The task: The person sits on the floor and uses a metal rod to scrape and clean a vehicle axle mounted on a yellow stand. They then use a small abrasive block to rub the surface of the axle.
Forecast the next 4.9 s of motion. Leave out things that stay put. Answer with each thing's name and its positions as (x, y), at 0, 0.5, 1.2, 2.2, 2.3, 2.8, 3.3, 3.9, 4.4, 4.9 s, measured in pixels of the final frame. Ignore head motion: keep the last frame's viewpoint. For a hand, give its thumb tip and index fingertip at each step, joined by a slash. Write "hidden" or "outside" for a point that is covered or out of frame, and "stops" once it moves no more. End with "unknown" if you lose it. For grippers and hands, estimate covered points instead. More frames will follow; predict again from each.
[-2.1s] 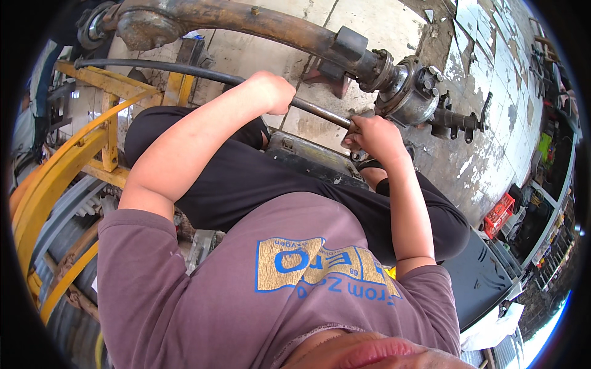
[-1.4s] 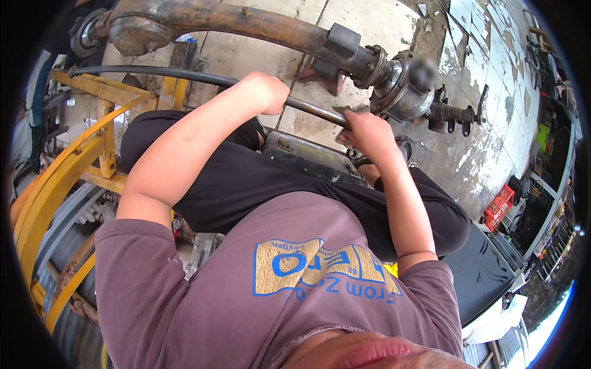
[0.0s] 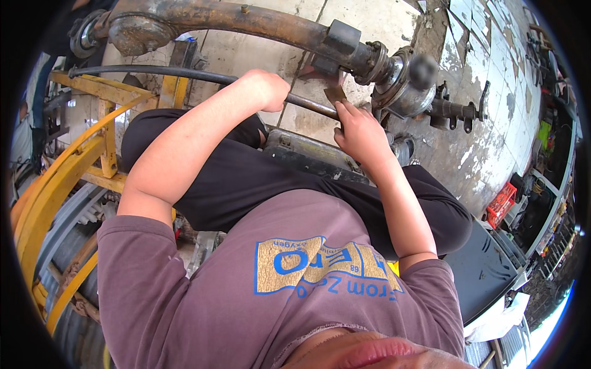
reddish-brown sandpaper strip: (336, 98) (336, 98) (328, 99) (336, 102) (332, 101) (331, 104) (331, 101) (351, 92) (329, 101) (317, 95)
right hand: (333, 131)/(339, 104) (343, 139)/(340, 107) (340, 139)/(334, 106) (349, 134)/(338, 109) (351, 129)/(340, 108) (354, 137)/(341, 110) (348, 129)/(337, 110) (370, 119)/(355, 93) (343, 132)/(331, 107) (334, 125)/(320, 103)

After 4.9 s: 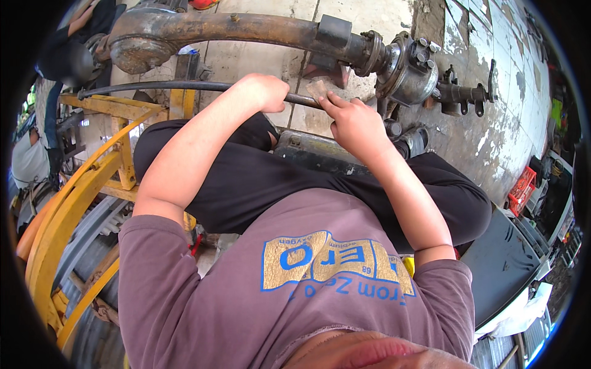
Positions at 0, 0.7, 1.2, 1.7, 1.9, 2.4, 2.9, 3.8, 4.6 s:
reddish-brown sandpaper strip: (319, 92) (320, 95) hidden hidden hidden (362, 111) (365, 108) (348, 103) (342, 101)
left hand: (275, 107)/(272, 101) (272, 99)/(267, 92) (268, 97)/(253, 87) (273, 91)/(269, 72) (276, 90)/(269, 76) (307, 90)/(308, 82) (309, 98)/(311, 91) (302, 103)/(301, 93) (301, 101)/(301, 92)
right hand: (340, 121)/(323, 100) (335, 123)/(322, 103) (338, 88)/(334, 77) (365, 65)/(352, 58) (387, 87)/(373, 81) (393, 129)/(375, 112) (366, 141)/(365, 111) (347, 147)/(350, 112) (346, 144)/(343, 109)

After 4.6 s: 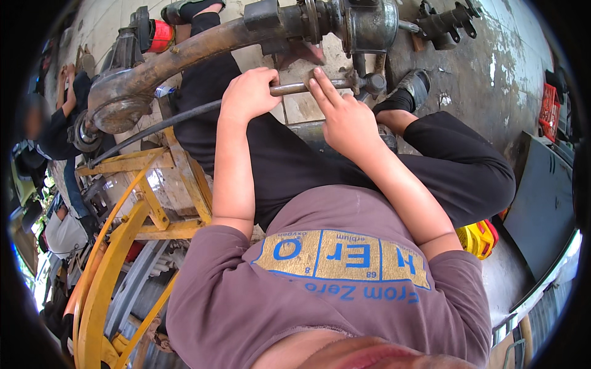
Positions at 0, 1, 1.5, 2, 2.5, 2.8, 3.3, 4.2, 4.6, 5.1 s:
reddish-brown sandpaper strip: (313, 78) (316, 83) (323, 83) (320, 84) (325, 83) (319, 78) (319, 77) stops

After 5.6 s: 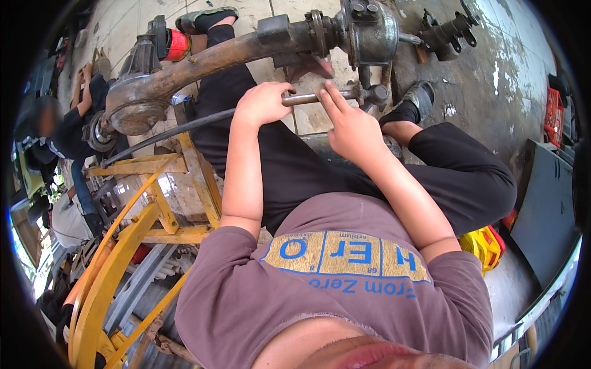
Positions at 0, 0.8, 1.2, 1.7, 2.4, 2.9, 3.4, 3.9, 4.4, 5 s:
reddish-brown sandpaper strip: (323, 89) (324, 88) (331, 88) (331, 87) (337, 86) (335, 85) (338, 85) (337, 85) (399, 100) (331, 73)
left hand: (285, 106)/(291, 94) (284, 106)/(290, 93) (284, 105)/(291, 91) (283, 106)/(291, 92) (285, 105)/(291, 93) (284, 105)/(291, 92) (285, 105)/(291, 93) (284, 107)/(291, 91) (288, 110)/(281, 90) (339, 106)/(335, 86)
right hand: (342, 134)/(327, 94) (341, 129)/(328, 92) (347, 127)/(333, 91) (346, 130)/(335, 91) (349, 128)/(339, 89) (349, 127)/(341, 90) (351, 127)/(342, 89) (353, 126)/(341, 90) (401, 116)/(392, 70) (347, 93)/(333, 71)

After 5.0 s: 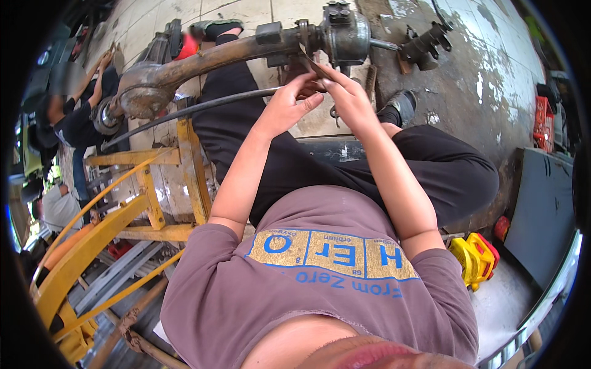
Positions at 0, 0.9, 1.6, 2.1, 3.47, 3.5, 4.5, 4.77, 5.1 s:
reddish-brown sandpaper strip: (314, 66) (244, 80) (247, 70) (239, 67) (227, 60) (226, 59) (231, 75) stops
wooden-handled wire brush: (371, 81) hidden (403, 105) (440, 95) (332, 77) (319, 87) (297, 111) (296, 112) (287, 125)
left hand: (320, 94)/(318, 80) (243, 78)/(239, 74) (248, 71)/(241, 71) (242, 67)/(239, 64) (240, 67)/(236, 68) (240, 67)/(235, 69) (234, 73)/(230, 73) (232, 76)/(229, 75) (234, 76)/(232, 77)
right hand: (326, 82)/(317, 66) (378, 97)/(384, 102) (383, 98)/(381, 102) (458, 116)/(450, 95) (337, 117)/(333, 92) (330, 126)/(323, 102) (318, 136)/(316, 106) (316, 141)/(311, 112) (317, 140)/(310, 112)

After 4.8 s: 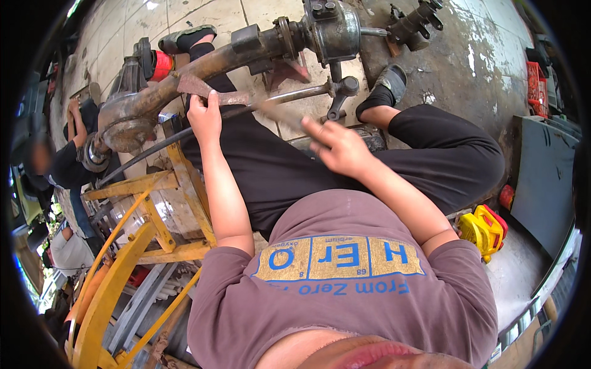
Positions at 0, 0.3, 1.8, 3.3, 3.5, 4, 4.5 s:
wooden-handled wire brush: (287, 117) (279, 132) (282, 140) (313, 100) (301, 121) (408, 53) (354, 77)
right hand: (314, 148)/(304, 119) (315, 147)/(303, 120) (321, 149)/(302, 126) (344, 140)/(331, 110) (340, 148)/(323, 121) (393, 73)/(392, 67) (353, 72)/(348, 76)

